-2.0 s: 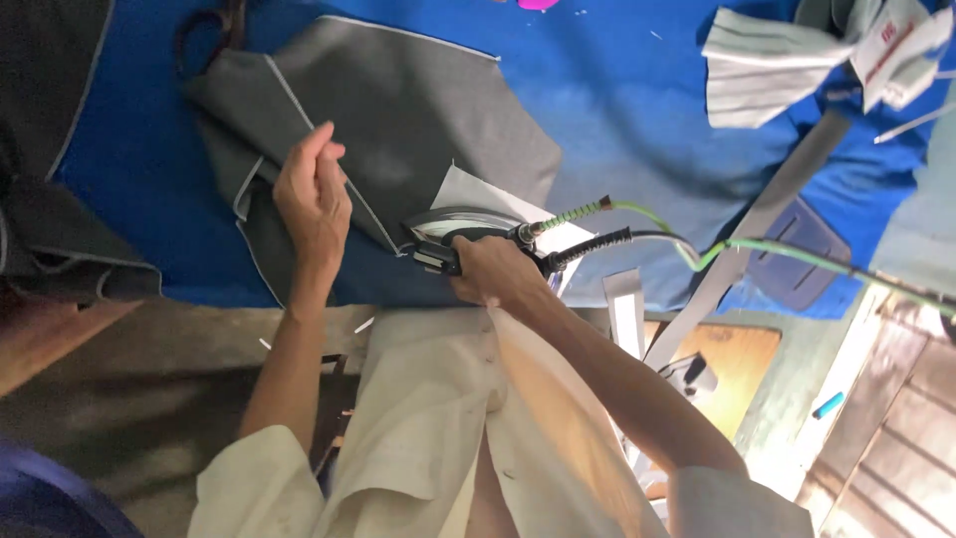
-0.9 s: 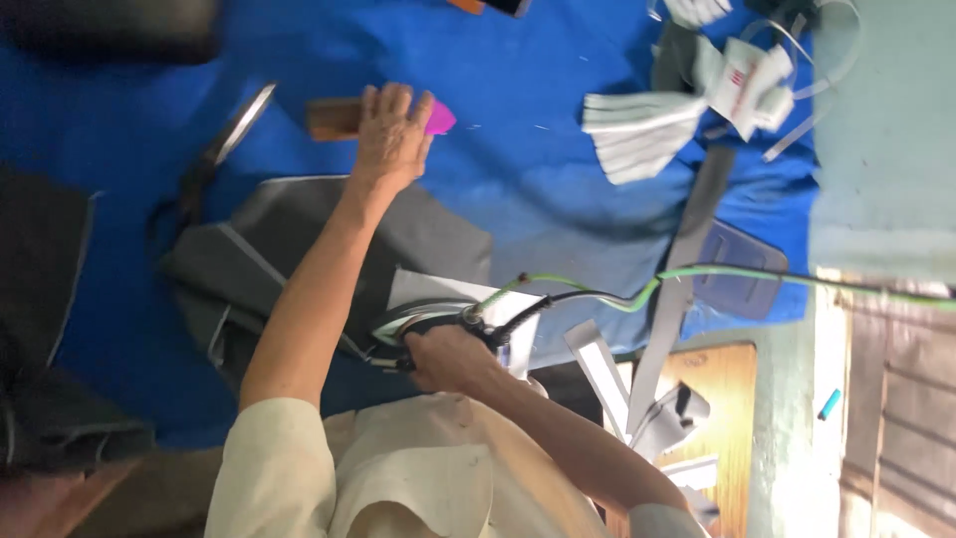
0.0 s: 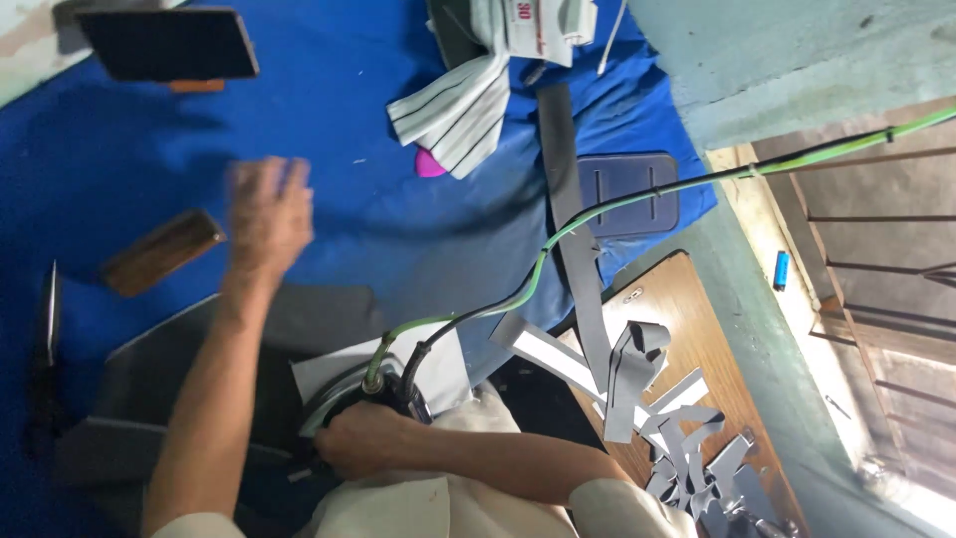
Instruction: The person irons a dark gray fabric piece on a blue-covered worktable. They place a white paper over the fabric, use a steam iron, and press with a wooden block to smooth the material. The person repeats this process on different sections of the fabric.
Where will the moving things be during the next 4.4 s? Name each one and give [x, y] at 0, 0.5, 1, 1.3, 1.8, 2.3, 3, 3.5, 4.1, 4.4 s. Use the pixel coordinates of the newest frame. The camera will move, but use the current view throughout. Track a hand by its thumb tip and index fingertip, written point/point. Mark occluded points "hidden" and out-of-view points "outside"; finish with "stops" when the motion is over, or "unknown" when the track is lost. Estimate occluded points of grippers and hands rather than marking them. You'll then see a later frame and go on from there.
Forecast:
steam iron: [358, 403] [351, 411] [338, 417] [331, 423] [328, 426] [332, 425] [327, 415] [356, 380] [336, 421] [342, 429]
wooden pressing block: [161, 251] [149, 287] outside outside outside outside outside outside outside [186, 536]
left hand: [312, 191]/[302, 162] [207, 274]/[160, 235] outside/[72, 509] outside outside/[115, 535] outside/[127, 527] outside/[137, 513] outside/[143, 504] outside/[158, 500] [153, 532]/[156, 492]
right hand: [343, 452]/[346, 448] [343, 463]/[333, 439] [348, 460]/[341, 439] [344, 462]/[344, 444] [339, 466]/[340, 450] [342, 464]/[345, 453] [327, 454]/[333, 436] [342, 411]/[369, 385] [321, 474]/[354, 442] [314, 484]/[360, 456]

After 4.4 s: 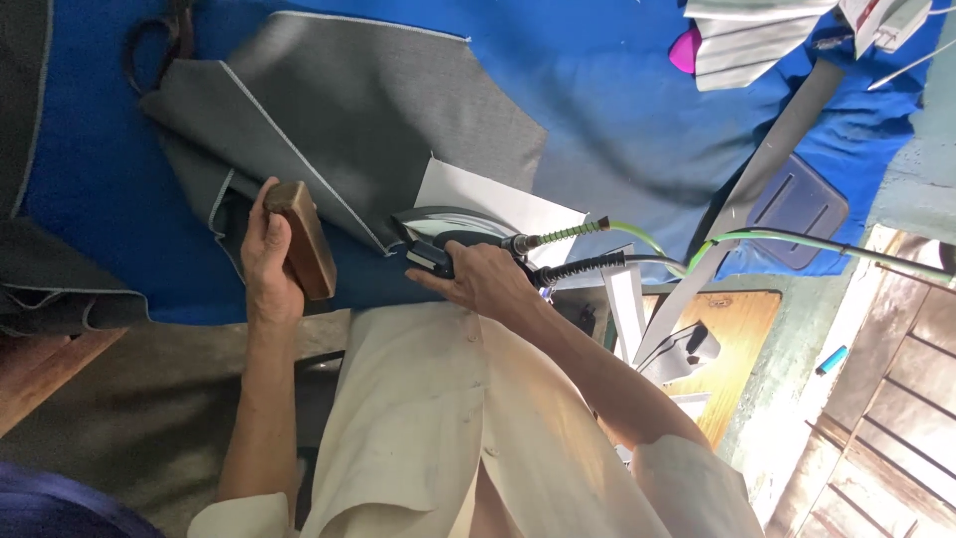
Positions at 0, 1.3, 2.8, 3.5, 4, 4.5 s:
steam iron: [463, 244] [441, 230] [537, 218] [506, 251] [512, 262] [567, 279]
wooden pressing block: [302, 239] [287, 241] [441, 182] [427, 154] [431, 151] [478, 214]
left hand: [276, 214]/[272, 181] [261, 219]/[254, 182] [457, 192]/[463, 148] [455, 160]/[435, 111] [455, 160]/[436, 113] [504, 220]/[510, 187]
right hand: [415, 274]/[459, 278] [394, 284]/[440, 260] [519, 203]/[535, 233] [464, 296]/[514, 285] [471, 308]/[519, 298] [540, 310]/[570, 318]

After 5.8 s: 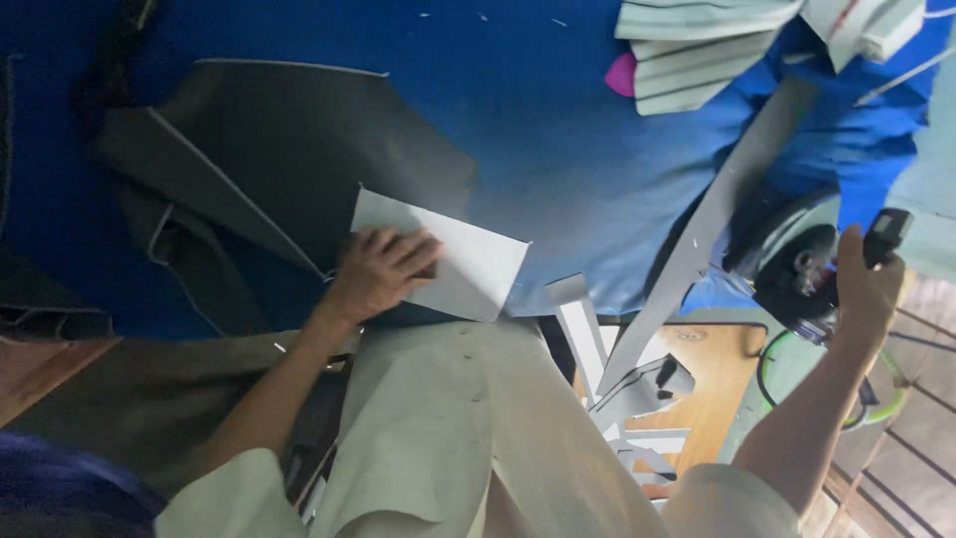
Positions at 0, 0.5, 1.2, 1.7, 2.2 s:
wooden pressing block: [403, 260] [447, 247] hidden hidden hidden
white paper sheet: [451, 254] [451, 254] [424, 243] [329, 156] outside
left hand: [434, 280]/[443, 245] [486, 268]/[508, 257] [480, 276]/[479, 275] [292, 124]/[291, 123] [266, 34]/[268, 10]
right hand: [852, 226]/[858, 252] [788, 249]/[875, 245] [758, 256]/[867, 273] [553, 299]/[570, 291] [474, 331]/[486, 324]

